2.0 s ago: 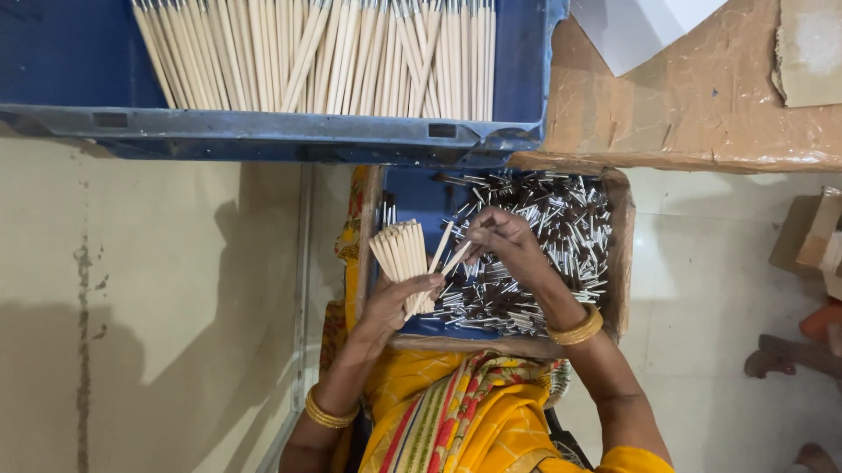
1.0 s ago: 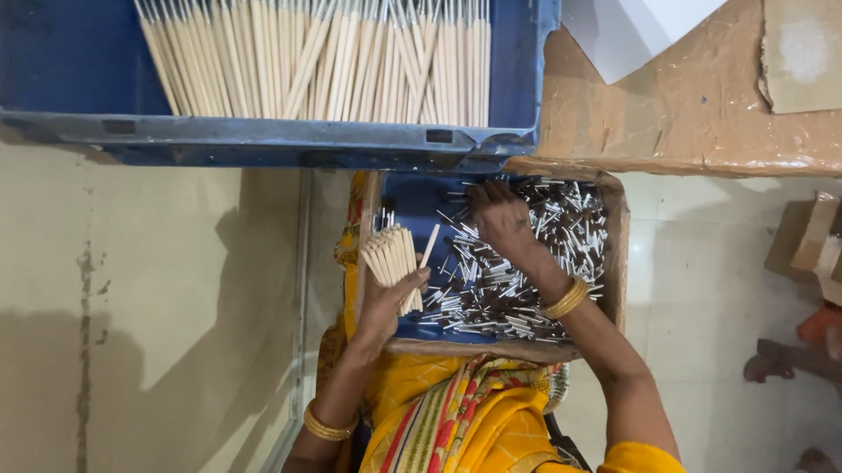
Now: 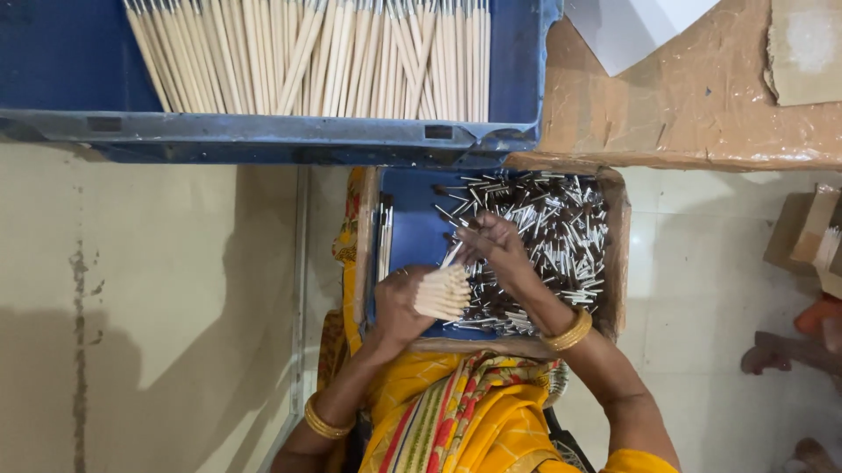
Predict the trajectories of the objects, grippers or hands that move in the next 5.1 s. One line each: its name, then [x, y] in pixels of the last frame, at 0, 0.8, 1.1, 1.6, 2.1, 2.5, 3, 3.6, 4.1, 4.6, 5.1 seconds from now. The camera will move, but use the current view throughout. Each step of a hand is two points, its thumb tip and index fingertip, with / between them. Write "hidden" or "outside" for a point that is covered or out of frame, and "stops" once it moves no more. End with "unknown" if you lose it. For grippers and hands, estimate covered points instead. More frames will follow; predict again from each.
bundle of wooden brush handles: [441, 293] [400, 273] [409, 271] [407, 287] [397, 273] [435, 295] [396, 277] [419, 275] [411, 280] [424, 291] [389, 276]
wooden-handled paintbrush: [449, 259] [398, 248] [398, 248] [398, 248] hidden hidden hidden hidden hidden hidden hidden
wooden-handled paintbrush: hidden [431, 274] [439, 280] [407, 250] hidden hidden hidden hidden hidden hidden hidden
wooden-handled paintbrush: hidden hidden hidden hidden hidden hidden [422, 277] [441, 286] [440, 286] [429, 257] hidden
left hand: [448, 293]/[440, 269] [427, 290]/[422, 274] [439, 297]/[431, 276] [428, 300]/[418, 281] [427, 286]/[429, 275] [440, 297]/[437, 276] [426, 291]/[421, 281] [441, 294]/[436, 275] [437, 295]/[432, 279] [416, 299]/[412, 276] [417, 292]/[415, 286]
right hand: [462, 232]/[466, 237] [462, 226]/[456, 229] [458, 244]/[456, 248] [455, 228]/[446, 212] [463, 230]/[456, 234] [453, 245]/[452, 253] [457, 222]/[450, 212] [467, 238]/[464, 239] [460, 248]/[458, 245] [445, 231]/[439, 226] [462, 213]/[459, 200]

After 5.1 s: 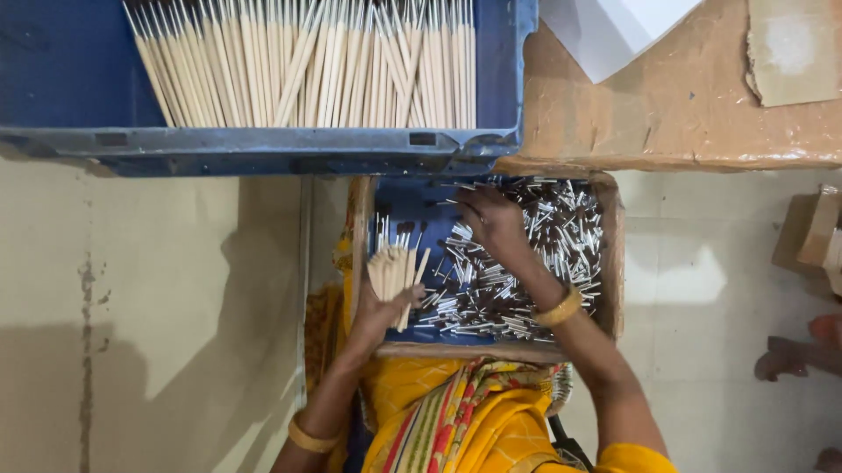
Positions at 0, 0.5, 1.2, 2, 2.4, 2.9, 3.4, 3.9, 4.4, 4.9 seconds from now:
bundle of wooden brush handles: [391, 276] [408, 270] [390, 273] [415, 294] [397, 273] [409, 273] [409, 284] [396, 272] [392, 275] [404, 274]
left hand: [418, 292]/[417, 286] [435, 284]/[430, 275] [421, 283]/[414, 266] [425, 305]/[415, 286] [426, 286]/[417, 267] [438, 286]/[424, 264] [426, 298]/[419, 277] [421, 286]/[417, 279] [424, 284]/[416, 272] [436, 285]/[439, 279]
right hand: [462, 212]/[459, 200] [461, 242]/[459, 247] [450, 224]/[447, 223] [457, 210]/[451, 196] [457, 220]/[454, 224] [454, 247]/[453, 243] [482, 208]/[477, 190] [464, 215]/[465, 195] [463, 217]/[465, 209] [468, 240]/[468, 241]

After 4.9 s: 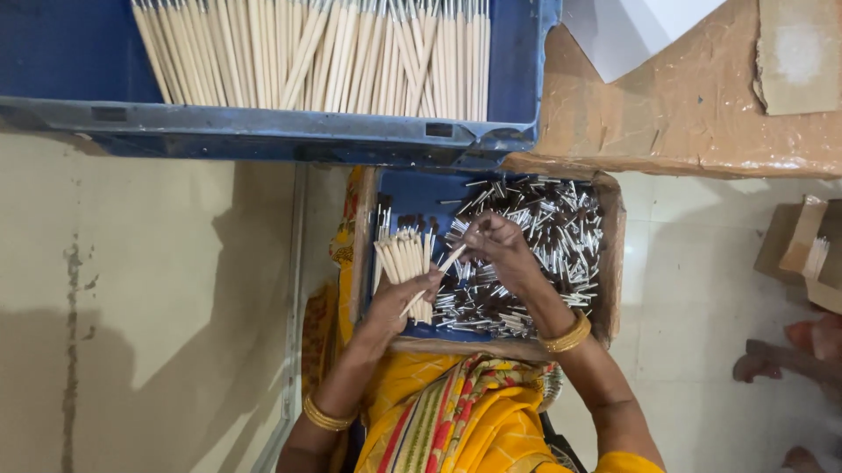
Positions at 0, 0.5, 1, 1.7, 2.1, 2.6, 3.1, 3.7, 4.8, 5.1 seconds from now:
bundle of wooden brush handles: [403, 265] [405, 287] [397, 268] [399, 278] [403, 265] [407, 270] [413, 291] [405, 264] [392, 267] [399, 269]
left hand: [435, 278]/[438, 272] [423, 298]/[413, 281] [428, 281]/[429, 273] [419, 298]/[415, 284] [430, 275]/[432, 269] [437, 282]/[438, 277] [428, 299]/[416, 284] [431, 277]/[434, 269] [418, 274]/[424, 270] [428, 279]/[429, 276]
right hand: [468, 234]/[468, 235] [455, 214]/[450, 200] [468, 232]/[462, 236] [479, 200]/[471, 193] [469, 226]/[465, 227] [468, 240]/[469, 242] [476, 224]/[474, 215] [475, 232]/[472, 229] [455, 228]/[453, 226] [457, 243]/[458, 241]

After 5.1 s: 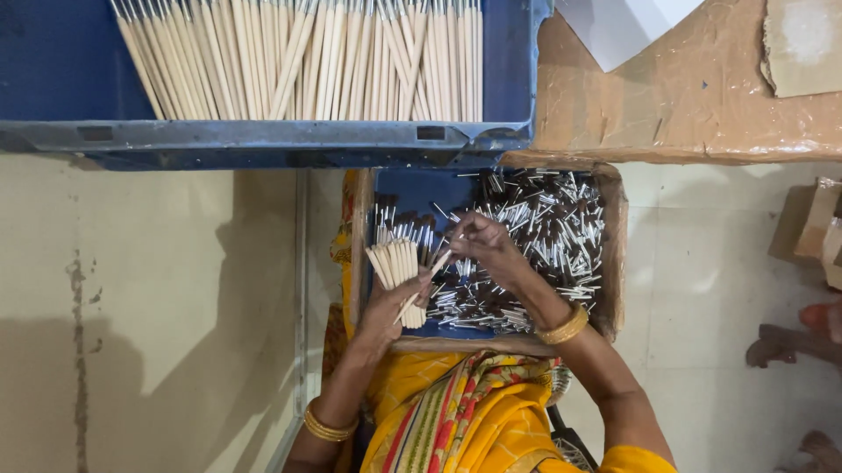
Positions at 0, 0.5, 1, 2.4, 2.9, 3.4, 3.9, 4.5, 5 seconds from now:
bundle of wooden brush handles: [396, 269] [406, 287] [398, 273] [401, 269] [413, 292] [392, 270] [418, 292] [398, 269] [434, 299]
left hand: [426, 278]/[427, 275] [421, 296]/[413, 280] [425, 283]/[430, 272] [427, 277]/[433, 269] [415, 302]/[413, 279] [421, 279]/[425, 272] [417, 298]/[416, 281] [421, 276]/[428, 266] [436, 292]/[436, 278]
right hand: [453, 241]/[455, 239] [448, 223]/[439, 202] [461, 235]/[455, 237] [471, 230]/[466, 232] [444, 225]/[448, 212] [456, 226]/[452, 232] [455, 243]/[454, 232] [461, 228]/[457, 230] [451, 246]/[452, 251]

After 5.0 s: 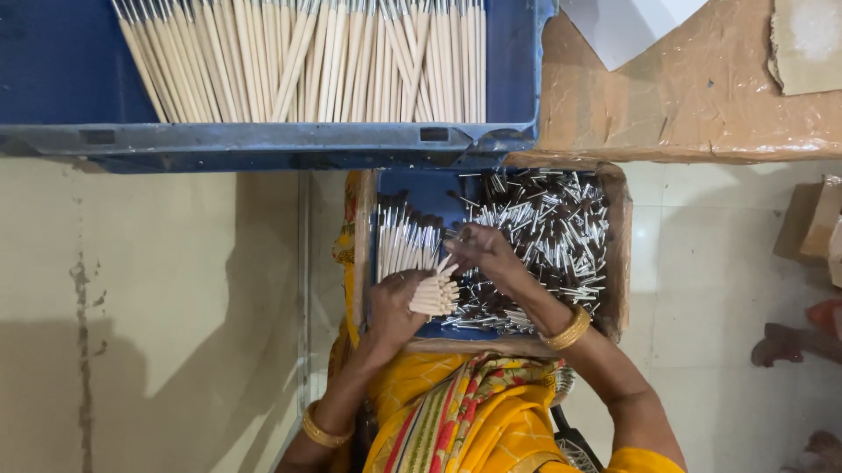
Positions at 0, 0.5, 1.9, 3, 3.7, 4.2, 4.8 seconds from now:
bundle of wooden brush handles: [434, 296] [400, 276] [407, 280] [421, 292] [394, 271] [421, 290] [401, 273]
left hand: [436, 289]/[436, 275] [420, 283]/[401, 258] [420, 291]/[415, 279] [416, 289]/[417, 274] [423, 278]/[430, 268] [424, 296]/[420, 279] [430, 281]/[437, 271]
right hand: [451, 242]/[452, 248] [473, 209]/[472, 208] [474, 193]/[472, 186] [447, 244]/[452, 229] [462, 231]/[458, 233] [451, 239]/[453, 230] [468, 233]/[466, 236]

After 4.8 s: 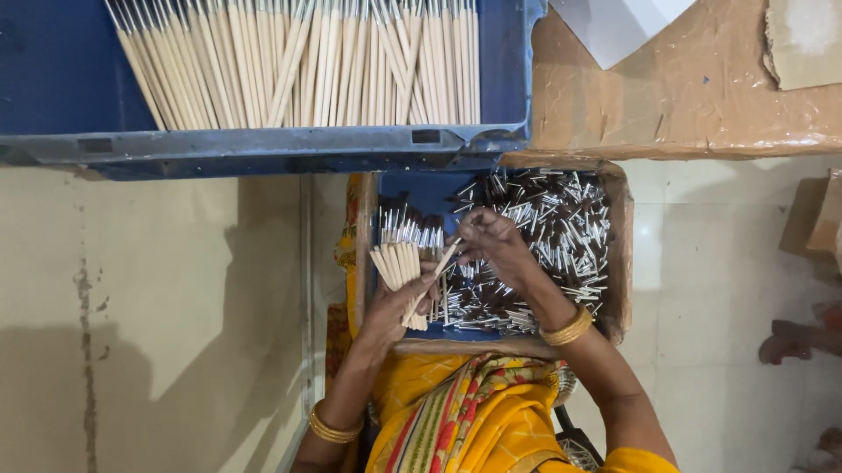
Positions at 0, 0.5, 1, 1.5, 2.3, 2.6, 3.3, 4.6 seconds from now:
bundle of wooden brush handles: [399, 269] [439, 293] [411, 278] [410, 283] [401, 271] [414, 290] [397, 272] [415, 281]
left hand: [428, 276]/[435, 267] [441, 286]/[442, 274] [439, 281]/[443, 272] [421, 289]/[417, 273] [434, 284]/[436, 276] [417, 294]/[416, 283] [429, 283]/[436, 272] [425, 284]/[424, 276]
right hand: [465, 228]/[463, 231] [460, 244]/[460, 248] [461, 240]/[462, 244] [471, 212]/[468, 208] [460, 240]/[457, 243] [457, 229]/[455, 211] [454, 241]/[454, 242] [447, 239]/[446, 244]

